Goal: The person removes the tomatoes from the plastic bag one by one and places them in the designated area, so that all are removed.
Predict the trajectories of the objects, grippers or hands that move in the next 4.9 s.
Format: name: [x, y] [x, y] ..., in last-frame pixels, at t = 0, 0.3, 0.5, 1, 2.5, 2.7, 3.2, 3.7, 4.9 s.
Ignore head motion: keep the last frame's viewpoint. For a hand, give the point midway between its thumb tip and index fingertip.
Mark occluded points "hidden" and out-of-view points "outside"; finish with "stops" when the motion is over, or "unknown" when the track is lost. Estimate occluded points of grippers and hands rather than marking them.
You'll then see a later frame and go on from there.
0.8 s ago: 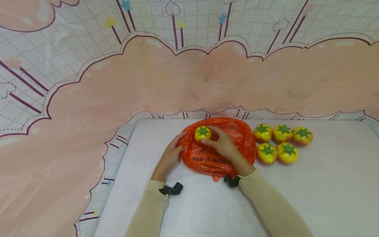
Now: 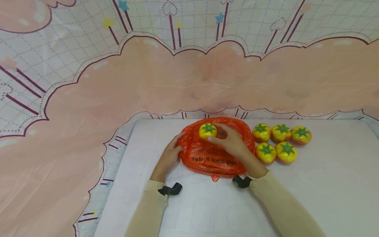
yellow tomato with green top: [208, 132] [211, 132] [213, 132] [219, 130] [273, 138] [280, 140] [305, 145] [313, 152] [308, 155]
right hand: [206, 131] [209, 130] [210, 131] [217, 130] [273, 135] [281, 138] [304, 143] [311, 151] [307, 153]

